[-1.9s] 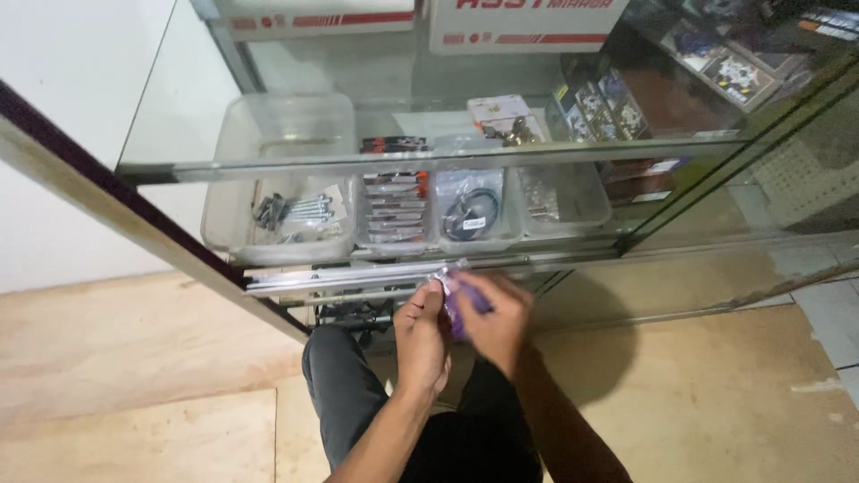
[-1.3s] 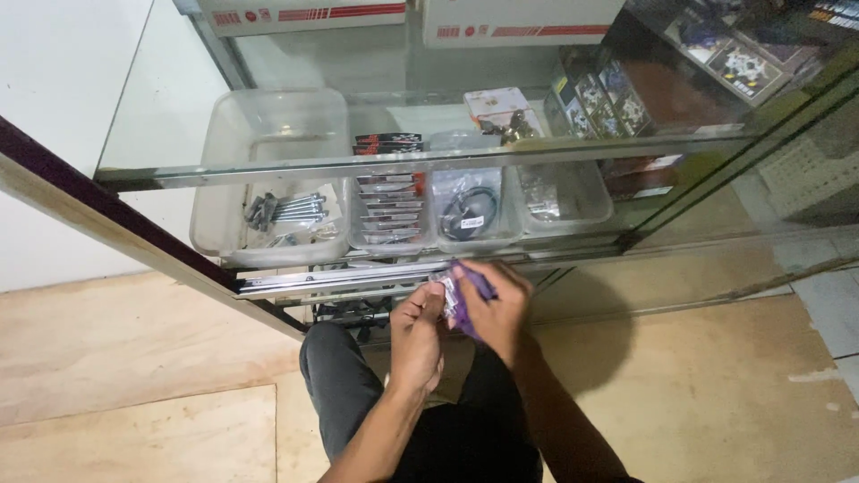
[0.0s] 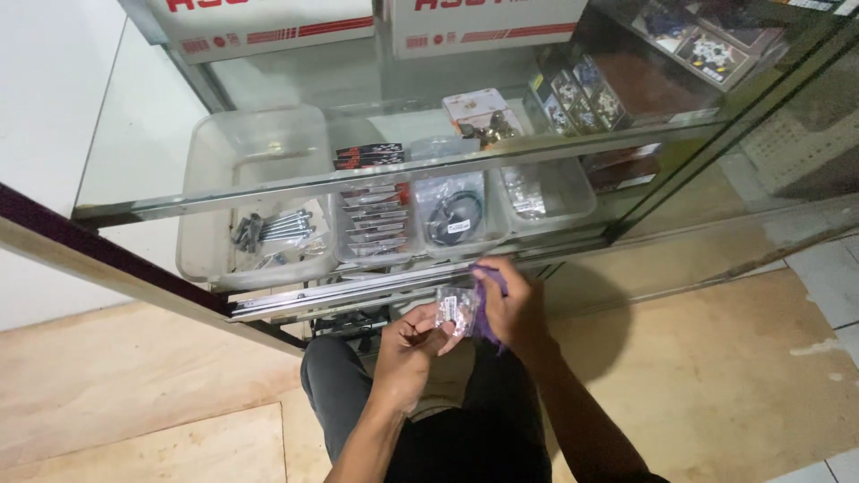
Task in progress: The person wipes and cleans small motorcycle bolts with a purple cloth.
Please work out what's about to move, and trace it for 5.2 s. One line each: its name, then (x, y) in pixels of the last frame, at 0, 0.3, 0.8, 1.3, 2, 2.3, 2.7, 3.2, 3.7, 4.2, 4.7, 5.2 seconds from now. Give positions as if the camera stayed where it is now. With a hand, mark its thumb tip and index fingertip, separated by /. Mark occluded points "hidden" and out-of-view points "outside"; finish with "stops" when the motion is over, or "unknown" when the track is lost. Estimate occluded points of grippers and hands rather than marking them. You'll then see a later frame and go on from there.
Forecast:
small clear plastic packet of bolts: (455, 310) (449, 292) (448, 306) (458, 313) (443, 302) (447, 301) (441, 298) (445, 303) (457, 309) (451, 308) (455, 309) (457, 325)
purple cloth: (490, 290) (458, 308) (500, 281) (489, 279) (461, 301) (467, 298) (455, 307) (469, 348) (496, 311) (483, 316) (490, 311) (478, 315)
left hand: (452, 323)/(458, 306) (451, 322)/(458, 307) (443, 317)/(448, 299) (452, 326)/(458, 309) (440, 316)/(445, 299) (443, 317)/(450, 297) (442, 315)/(449, 292) (449, 321)/(455, 299) (449, 321)/(456, 304) (452, 322)/(463, 304) (453, 318)/(459, 295) (450, 330)/(432, 277)
right hand: (476, 276)/(475, 268) (444, 306)/(447, 294) (494, 264)/(492, 260) (476, 264)/(472, 261) (467, 327)/(453, 303) (478, 309)/(466, 286) (460, 324)/(456, 300) (458, 318)/(464, 307) (483, 291)/(488, 276) (464, 313)/(465, 300) (478, 302)/(485, 294) (462, 320)/(467, 318)

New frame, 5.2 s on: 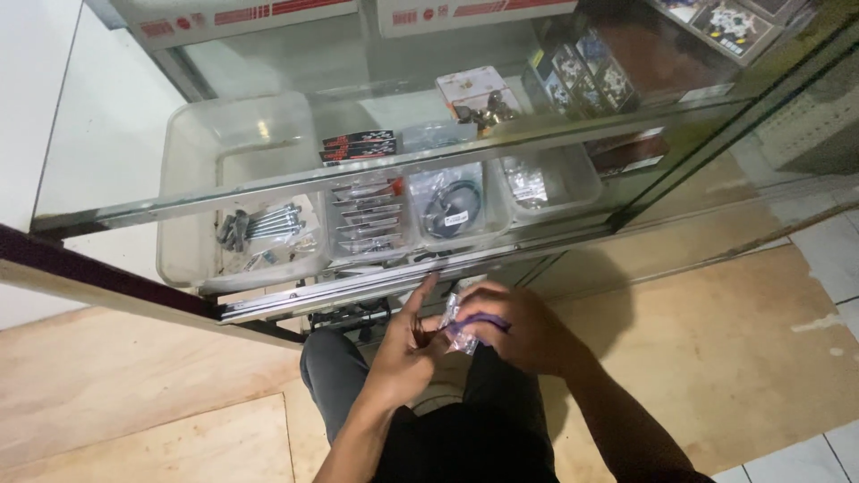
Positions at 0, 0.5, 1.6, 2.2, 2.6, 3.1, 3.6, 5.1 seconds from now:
small clear plastic packet of bolts: (460, 330) (464, 339) (452, 323) (452, 311) (449, 322) (442, 319) stops
left hand: (452, 333)/(433, 276) (450, 343)/(439, 277) (440, 311)/(454, 301) (447, 309)/(443, 293) (450, 312)/(444, 298) (438, 313)/(436, 301) (433, 308)/(436, 298) (442, 309)/(445, 293)
right hand: (466, 327)/(471, 325) (471, 333)/(465, 321) (457, 309)/(461, 297) (460, 300)/(466, 294) (463, 316)/(468, 304) (453, 321)/(457, 309) (457, 317)/(462, 303) (454, 303)/(465, 295)

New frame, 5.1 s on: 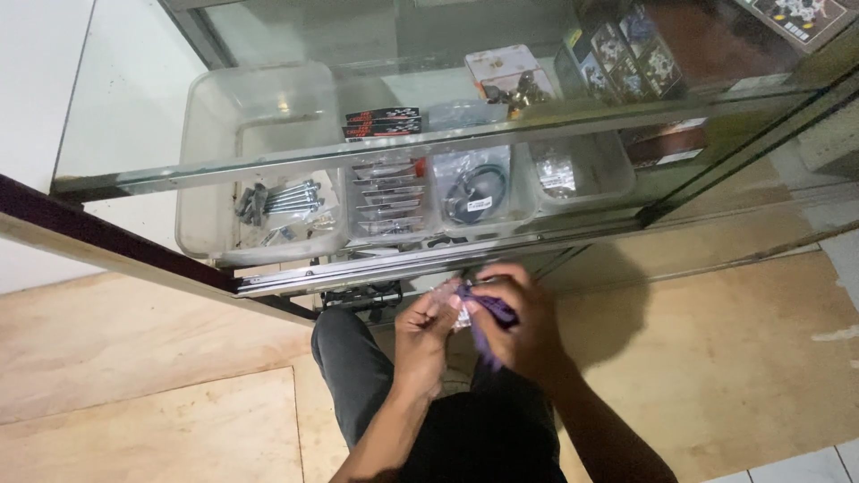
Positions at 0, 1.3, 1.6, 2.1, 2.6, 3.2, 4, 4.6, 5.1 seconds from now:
purple cloth: (489, 315) (495, 309) (492, 285) (491, 291) (458, 307) (479, 292) (473, 293) (484, 288) (492, 291)
left hand: (457, 301)/(461, 285) (458, 318)/(461, 296) (463, 327)/(467, 300) (466, 335)/(473, 307) (454, 332)/(458, 296) (462, 327)/(467, 297) (467, 333)/(475, 299) (464, 329)/(462, 282) (466, 327)/(468, 294)
right hand: (471, 297)/(483, 289) (485, 299)/(474, 283) (474, 287)/(473, 272) (471, 289)/(465, 273) (441, 304)/(436, 290) (467, 284)/(457, 269) (455, 290)/(452, 277) (466, 280)/(468, 267) (470, 288)/(470, 275)

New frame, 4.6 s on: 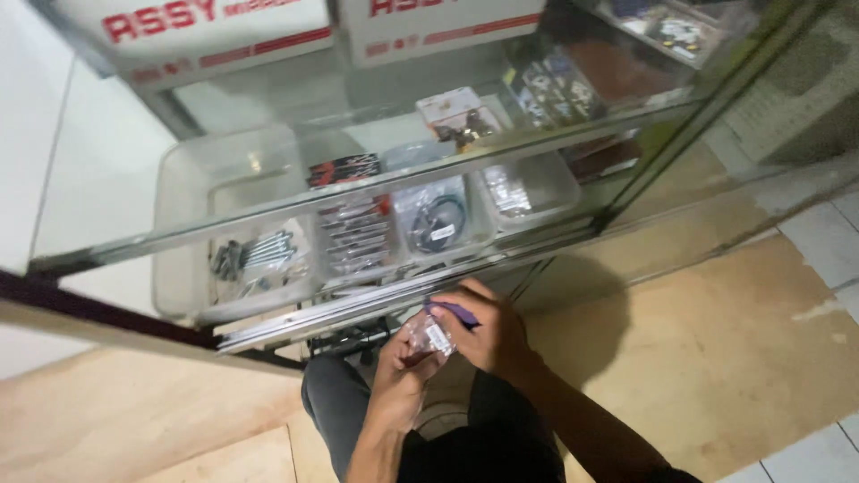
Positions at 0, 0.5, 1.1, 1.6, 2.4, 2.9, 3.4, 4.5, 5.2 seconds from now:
purple cloth: (458, 314) (464, 315) (474, 302) (477, 320) (443, 330) (495, 331) (466, 331) (484, 334) (460, 331)
left hand: (445, 356)/(439, 311) (448, 355)/(446, 322) (454, 353)/(452, 313) (443, 351)/(440, 315) (420, 338)/(432, 323) (403, 322)/(421, 304) (414, 330)/(434, 310) (416, 330)/(435, 309) (421, 332)/(439, 318)
right hand: (440, 308)/(440, 296) (443, 314)/(441, 303) (453, 303)/(454, 290) (459, 306)/(460, 295) (445, 350)/(430, 341) (476, 333)/(472, 324) (451, 320)/(449, 312) (484, 309)/(488, 302) (448, 327)/(453, 318)

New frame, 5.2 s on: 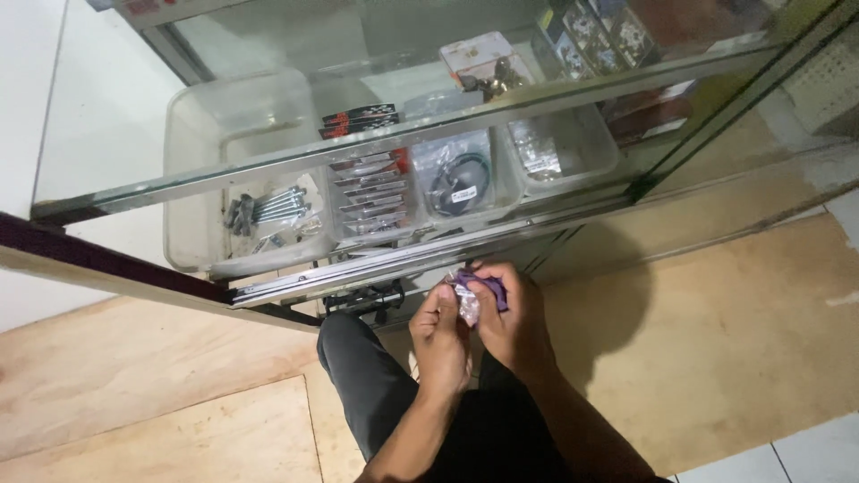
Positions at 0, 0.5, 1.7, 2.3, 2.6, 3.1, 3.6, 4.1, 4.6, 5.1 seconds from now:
small clear plastic packet of bolts: (463, 299) (467, 295) (477, 301) (472, 298) (476, 286) (469, 291) (463, 296) (467, 302) (468, 298) (461, 279)
purple cloth: (487, 288) (510, 278) (517, 293) (519, 288) (516, 289) (499, 295) (487, 302) (490, 302) (486, 293) (496, 301)
left hand: (445, 287)/(465, 274) (449, 286)/(472, 281) (462, 285)/(474, 304) (486, 312)/(489, 291) (485, 297)/(479, 298) (455, 293)/(474, 289) (444, 290)/(470, 283) (454, 288)/(478, 284) (455, 292)/(477, 287) (441, 279)/(469, 268)
right hand: (475, 283)/(480, 275) (499, 262)/(501, 257) (505, 275)/(505, 272) (510, 275)/(517, 268) (494, 286)/(496, 283) (498, 277)/(490, 281) (490, 290)/(488, 289) (479, 290)/(485, 283) (478, 277)/(489, 269) (482, 283)/(495, 279)

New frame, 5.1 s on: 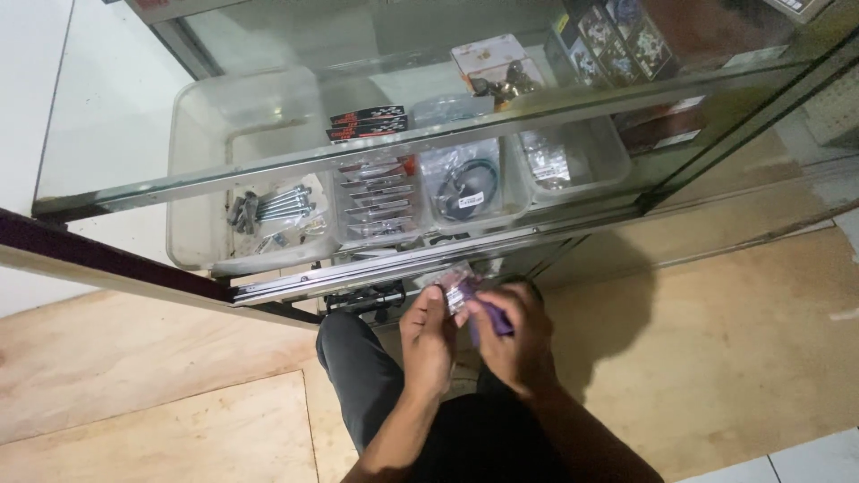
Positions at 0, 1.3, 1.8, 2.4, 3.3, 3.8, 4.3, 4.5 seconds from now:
small clear plastic packet of bolts: (455, 290) (450, 289) (459, 285) (465, 288) (462, 297) (466, 306) (463, 317) (465, 332)
purple cloth: (489, 314) (495, 303) (470, 307) (473, 311) (492, 314) (510, 286) (480, 275) (452, 321)
left hand: (434, 290)/(463, 279) (429, 297)/(455, 283) (442, 301)/(444, 274) (449, 307)/(466, 297) (439, 305)/(463, 299) (460, 315)/(467, 291) (457, 332)/(470, 306) (460, 338)/(471, 320)
right hand: (476, 295)/(488, 292) (501, 282)/(508, 274) (486, 313)/(484, 306) (460, 313)/(466, 301) (484, 295)/(486, 291) (490, 277)/(494, 270) (483, 286)/(476, 277) (466, 313)/(452, 312)

